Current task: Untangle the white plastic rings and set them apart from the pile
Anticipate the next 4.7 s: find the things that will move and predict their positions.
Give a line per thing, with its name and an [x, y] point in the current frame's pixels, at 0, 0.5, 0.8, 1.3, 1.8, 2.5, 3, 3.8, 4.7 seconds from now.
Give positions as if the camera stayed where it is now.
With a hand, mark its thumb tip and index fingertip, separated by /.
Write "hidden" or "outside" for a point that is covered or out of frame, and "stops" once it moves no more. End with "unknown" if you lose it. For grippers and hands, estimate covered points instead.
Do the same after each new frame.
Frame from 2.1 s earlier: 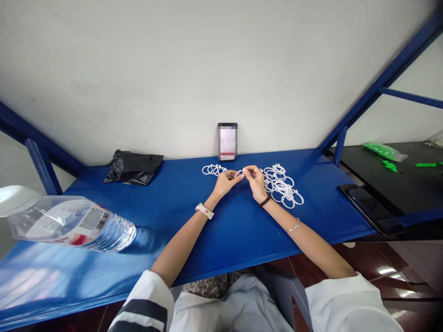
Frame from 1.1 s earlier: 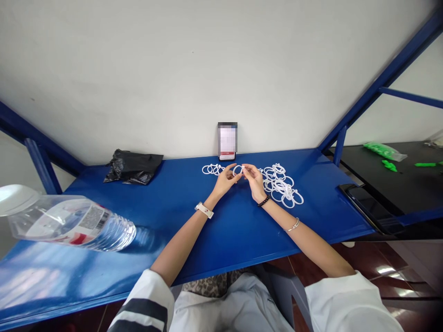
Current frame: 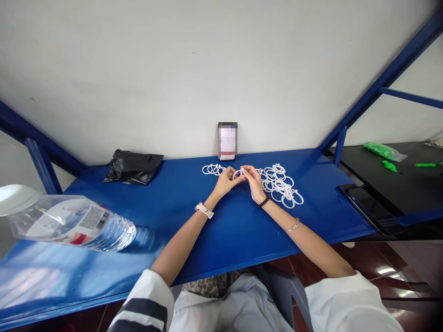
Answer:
left hand: [245, 176]/[236, 176] [244, 175]/[237, 177] [243, 173]/[237, 178] [243, 172]/[237, 183] [245, 175]/[240, 179] [236, 166]/[234, 173] [237, 167]/[237, 172] [235, 166]/[239, 170] [234, 165]/[237, 172]
right hand: [243, 170]/[241, 168] [243, 170]/[239, 170] [243, 170]/[239, 170] [241, 169]/[239, 175] [243, 168]/[240, 173] [236, 173]/[235, 177] [233, 177]/[234, 176] stops

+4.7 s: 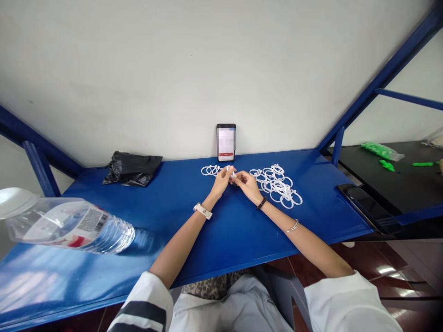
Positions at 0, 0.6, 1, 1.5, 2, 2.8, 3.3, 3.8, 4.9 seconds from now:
left hand: [233, 166]/[236, 173] [242, 174]/[239, 177] [242, 175]/[240, 173] [244, 179]/[238, 171] [243, 178]/[236, 169] [234, 169]/[234, 172] [236, 170]/[234, 175] [240, 175]/[236, 172] [232, 165]/[238, 175]
right hand: [232, 177]/[234, 179] [239, 170]/[237, 171] [245, 167]/[237, 170] [241, 170]/[237, 171] [241, 171]/[238, 170] [241, 173]/[241, 170] [242, 172]/[241, 170] [242, 171]/[242, 169] [240, 170]/[236, 168]

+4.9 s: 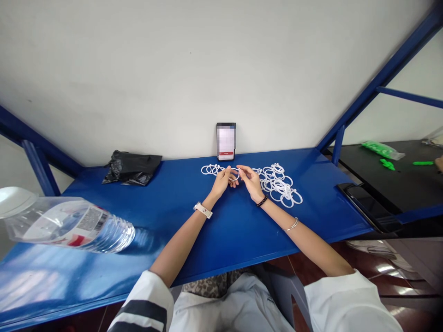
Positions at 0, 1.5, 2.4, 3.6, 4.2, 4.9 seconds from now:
left hand: [232, 164]/[238, 174] [244, 177]/[233, 174] [241, 173]/[238, 176] [233, 166]/[237, 164] [236, 168]/[239, 163] [235, 168]/[239, 168]

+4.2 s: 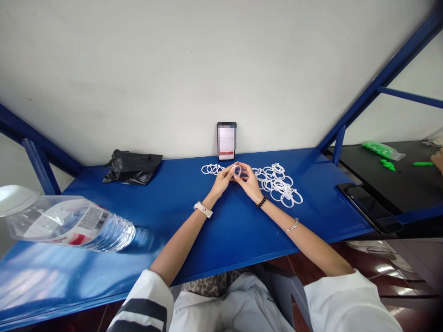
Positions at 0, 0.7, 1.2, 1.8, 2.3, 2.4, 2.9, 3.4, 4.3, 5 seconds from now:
left hand: [236, 168]/[240, 163] [235, 167]/[239, 167] [240, 171]/[239, 172] [242, 175]/[237, 167] [244, 177]/[238, 171] [244, 177]/[238, 173] [242, 174]/[237, 170] [242, 174]/[233, 167] [242, 175]/[236, 168] [244, 175]/[236, 171]
right hand: [234, 174]/[237, 163] [241, 169]/[239, 166] stops

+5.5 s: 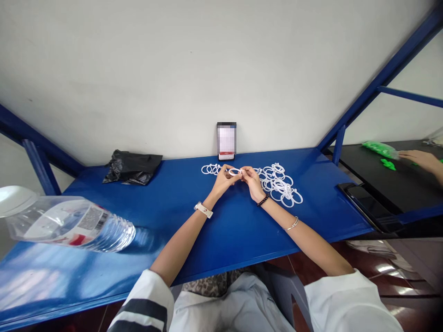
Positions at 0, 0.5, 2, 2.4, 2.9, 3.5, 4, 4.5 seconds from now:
left hand: [243, 174]/[234, 172] [244, 178]/[232, 172] [240, 175]/[233, 166] [241, 175]/[236, 162] [241, 173]/[237, 166] [235, 166]/[235, 179] [234, 165]/[234, 179] [233, 164]/[233, 175]

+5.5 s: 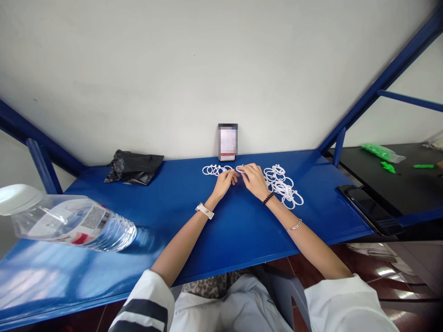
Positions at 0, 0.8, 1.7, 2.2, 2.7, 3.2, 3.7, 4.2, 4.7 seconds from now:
white plastic ring: [241, 169] [236, 170] [237, 173] stops
left hand: [235, 169]/[238, 178] [237, 172]/[236, 177] [240, 175]/[237, 168] [241, 176]/[236, 169] [242, 177]/[237, 170] [244, 177]/[238, 170] [241, 172]/[237, 174] [232, 165]/[235, 179] [231, 165]/[235, 181]

